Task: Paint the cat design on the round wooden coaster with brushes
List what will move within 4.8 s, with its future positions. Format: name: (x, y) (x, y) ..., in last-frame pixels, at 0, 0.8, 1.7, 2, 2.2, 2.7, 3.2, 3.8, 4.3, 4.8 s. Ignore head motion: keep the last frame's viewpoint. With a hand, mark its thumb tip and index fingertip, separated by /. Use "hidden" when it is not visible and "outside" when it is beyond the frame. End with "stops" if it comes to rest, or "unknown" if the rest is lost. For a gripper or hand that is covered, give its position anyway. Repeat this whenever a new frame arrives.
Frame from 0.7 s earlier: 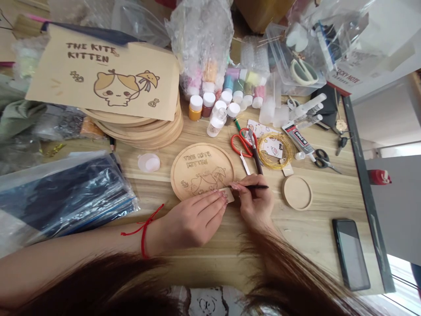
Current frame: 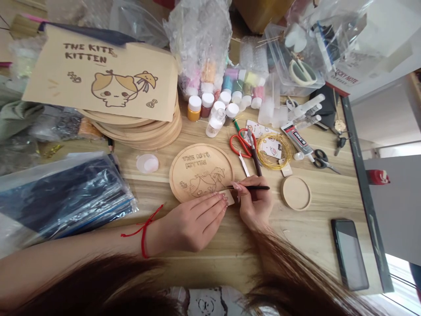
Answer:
small beige card: (228, 197) (227, 196) (226, 195) (226, 195) (227, 196) (227, 197) (230, 207) stops
left hand: (217, 222)/(227, 211) (218, 216)/(226, 208) (217, 217)/(226, 209) (218, 215)/(226, 208) (219, 215)/(227, 209) (217, 221)/(228, 212) (215, 231)/(228, 220) (217, 229)/(228, 219) stops
right hand: (237, 184)/(241, 188) (236, 186)/(239, 190) (236, 185)/(239, 188) (236, 185)/(239, 189) (236, 186)/(239, 189) (241, 183)/(245, 184) (235, 186)/(240, 189) (231, 189)/(236, 191) (230, 189)/(234, 191) (239, 185)/(243, 186)

